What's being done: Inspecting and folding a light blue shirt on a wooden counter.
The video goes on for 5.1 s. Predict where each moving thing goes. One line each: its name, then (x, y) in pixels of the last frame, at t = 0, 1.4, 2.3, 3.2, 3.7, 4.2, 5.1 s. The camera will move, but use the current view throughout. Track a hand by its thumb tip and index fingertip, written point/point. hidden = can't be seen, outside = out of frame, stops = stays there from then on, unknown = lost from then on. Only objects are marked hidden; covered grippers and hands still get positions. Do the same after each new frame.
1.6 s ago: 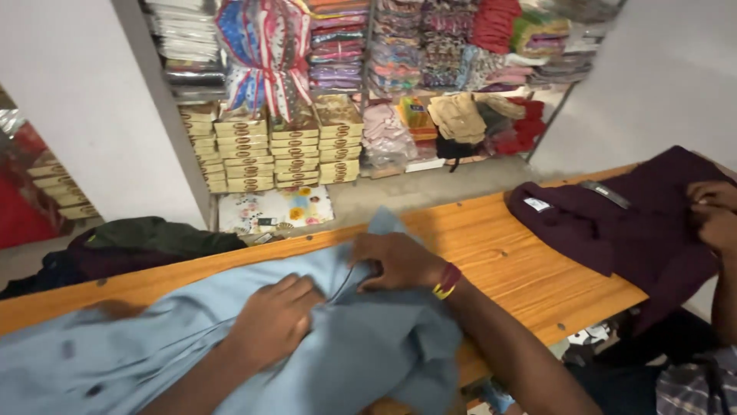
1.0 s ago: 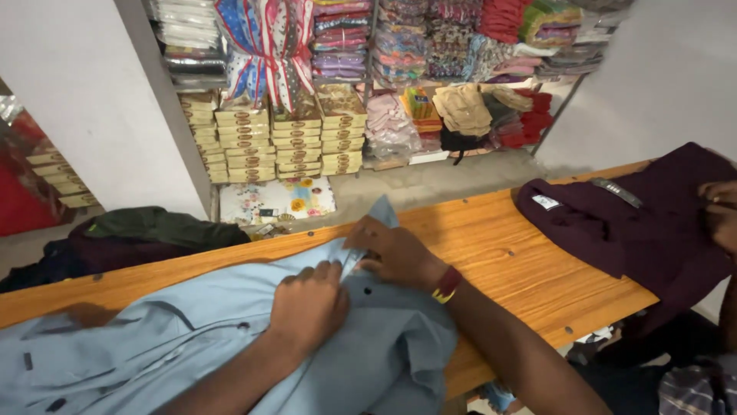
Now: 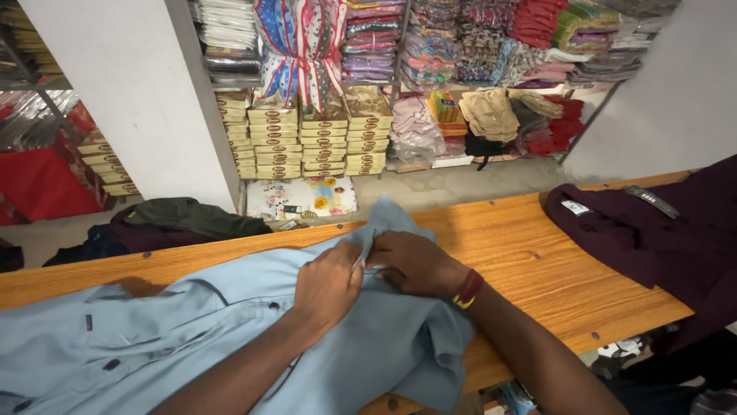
left hand: (361, 264)/(356, 254) (362, 263)/(367, 249) (354, 251)/(363, 239) (366, 261)/(373, 243) (370, 261)/(370, 247) (363, 262)/(365, 252) (362, 258)/(365, 252)
right hand: (380, 279)/(372, 268) (384, 260)/(382, 255) (381, 253)/(382, 240) (382, 249)/(383, 244) (379, 257)/(377, 253) (379, 259)/(377, 258) (377, 260)/(374, 259)

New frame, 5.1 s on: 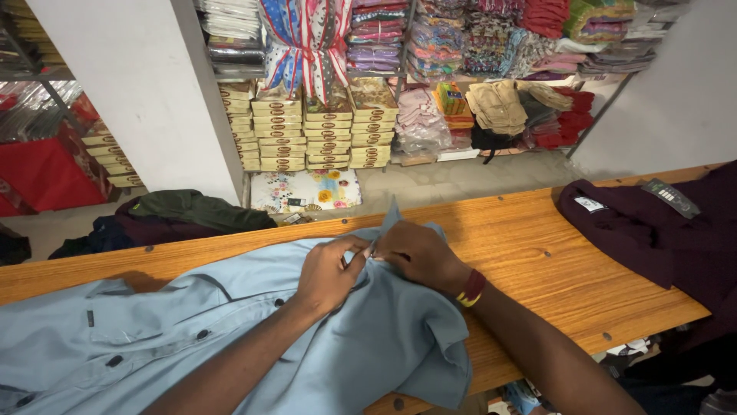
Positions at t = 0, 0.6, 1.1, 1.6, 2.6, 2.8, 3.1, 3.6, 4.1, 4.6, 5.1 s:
left hand: (367, 254)/(370, 248) (356, 239)/(355, 238) (363, 246)/(364, 241) (370, 256)/(370, 242) (369, 259)/(372, 234) (368, 257)/(372, 234) (364, 260)/(372, 240) (364, 261)/(374, 241) (368, 263)/(376, 246) stops
right hand: (382, 256)/(379, 255) (386, 245)/(384, 246) (384, 248)/(382, 247) (384, 246)/(384, 243) (383, 243)/(384, 241) (384, 242)/(385, 241) (385, 243)/(382, 239) (380, 253)/(384, 244) (380, 257)/(388, 251) stops

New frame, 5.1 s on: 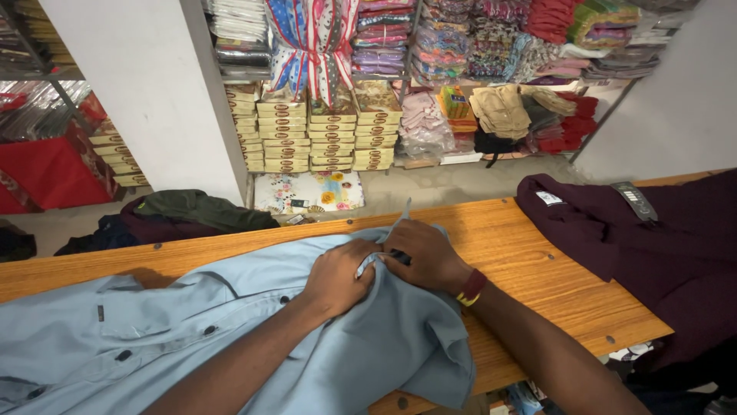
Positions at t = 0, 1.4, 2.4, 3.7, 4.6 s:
light blue shirt: (246, 316) (252, 320) (280, 331) (259, 333) (282, 316)
left hand: (372, 265)/(380, 247) (397, 308)/(406, 295) (332, 256)/(329, 250) (115, 254)/(82, 270) (97, 329)/(88, 308)
right hand: (381, 260)/(390, 255) (400, 252)/(394, 228) (402, 252)/(404, 238) (424, 224)/(427, 215) (434, 225)/(437, 213)

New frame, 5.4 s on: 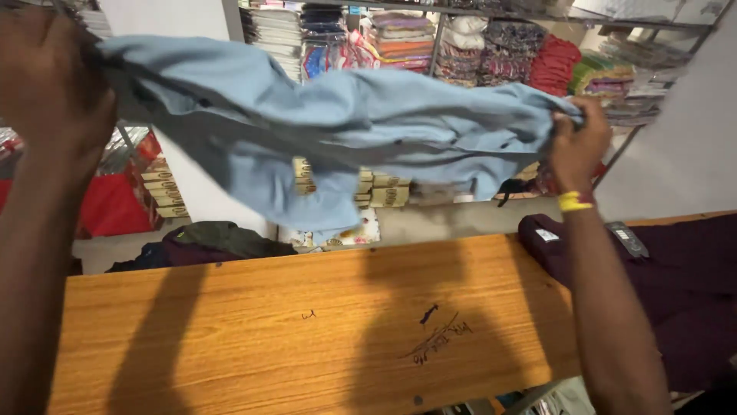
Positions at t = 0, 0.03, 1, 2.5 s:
light blue shirt: (322, 127) (326, 125) (332, 319) (342, 338)
left hand: (100, 102)/(92, 104) (100, 108)/(91, 112) (288, 281)/(251, 273) (218, 406)/(178, 409)
right hand: (556, 121)/(559, 112) (564, 123)/(567, 115) (536, 327)/(535, 307) (593, 369)/(602, 365)

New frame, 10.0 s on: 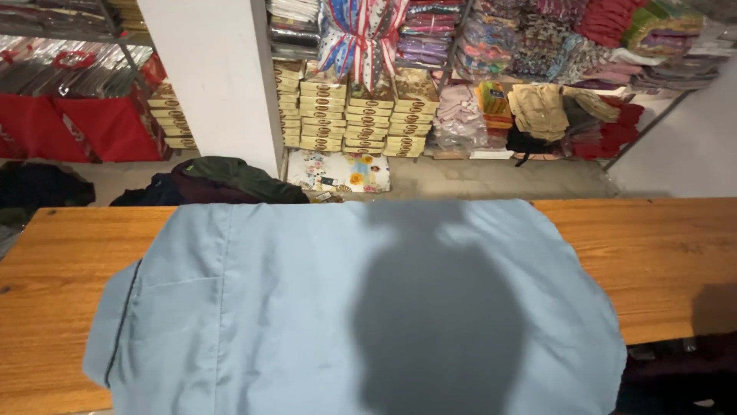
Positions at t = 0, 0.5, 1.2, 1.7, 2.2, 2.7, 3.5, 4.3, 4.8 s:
light blue shirt: (357, 309) (357, 309) (344, 289) (358, 302) (355, 288) (352, 285) (350, 288) (343, 298) (345, 282)

